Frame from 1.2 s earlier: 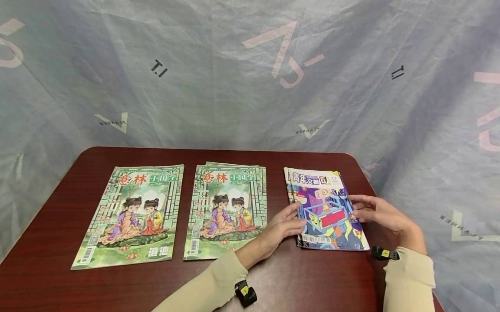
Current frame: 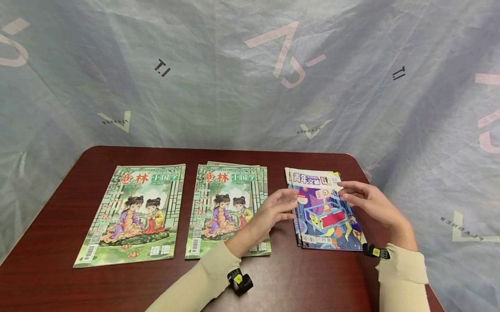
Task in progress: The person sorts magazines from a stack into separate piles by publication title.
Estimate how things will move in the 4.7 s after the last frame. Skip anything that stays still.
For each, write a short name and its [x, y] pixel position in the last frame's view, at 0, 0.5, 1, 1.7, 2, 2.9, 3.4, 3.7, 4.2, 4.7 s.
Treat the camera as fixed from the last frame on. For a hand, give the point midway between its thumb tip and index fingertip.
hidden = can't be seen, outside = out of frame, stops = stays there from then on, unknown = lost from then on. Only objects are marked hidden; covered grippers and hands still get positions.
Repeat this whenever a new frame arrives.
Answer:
left hand: [298, 198] [272, 175] [243, 164] [212, 158] [206, 165] [199, 177] [198, 182] [199, 185] [200, 191] [201, 181]
right hand: [342, 191] [324, 188] [300, 191] [279, 201] [273, 208] [265, 214] [264, 217] [265, 217] [268, 213] [265, 212]

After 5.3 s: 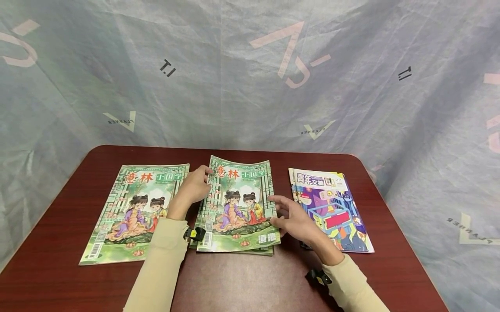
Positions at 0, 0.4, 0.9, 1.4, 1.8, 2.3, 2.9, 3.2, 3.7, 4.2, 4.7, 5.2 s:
green magazine with two girls on the cover: [239, 205] [241, 203] [229, 202] [203, 203] [185, 204] [169, 206] [159, 206] [154, 208] stops
left hand: [210, 178] [213, 178] [200, 174] [174, 175] [155, 178] [140, 180] [131, 179] [126, 181] [122, 184] [124, 187] [127, 187] [155, 183]
right hand: [269, 209] [270, 207] [259, 208] [236, 209] [220, 213] [203, 213] [190, 213] [181, 219] [180, 225] [184, 226] [188, 225] [207, 212]

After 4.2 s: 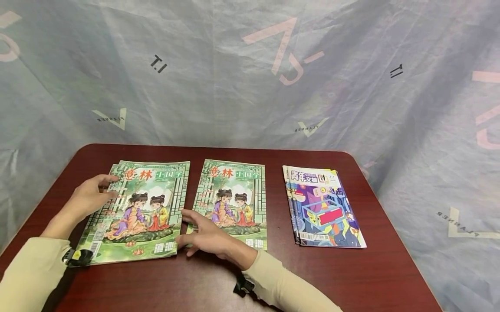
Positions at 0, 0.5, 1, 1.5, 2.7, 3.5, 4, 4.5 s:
left hand: [115, 186] [118, 187] [147, 182] [180, 188] [206, 194] stops
right hand: [178, 226] [181, 224] [201, 210] [233, 204] [265, 195] stops

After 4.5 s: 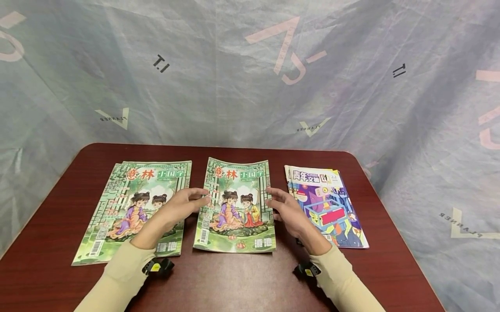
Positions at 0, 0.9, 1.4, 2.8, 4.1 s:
green magazine with two girls on the cover: [237, 205] [238, 201] [237, 200] [189, 203] [153, 206]
left hand: [210, 197] [209, 199] [208, 198] [153, 200] [114, 203]
right hand: [266, 196] [269, 194] [269, 193] [224, 195] [187, 198]

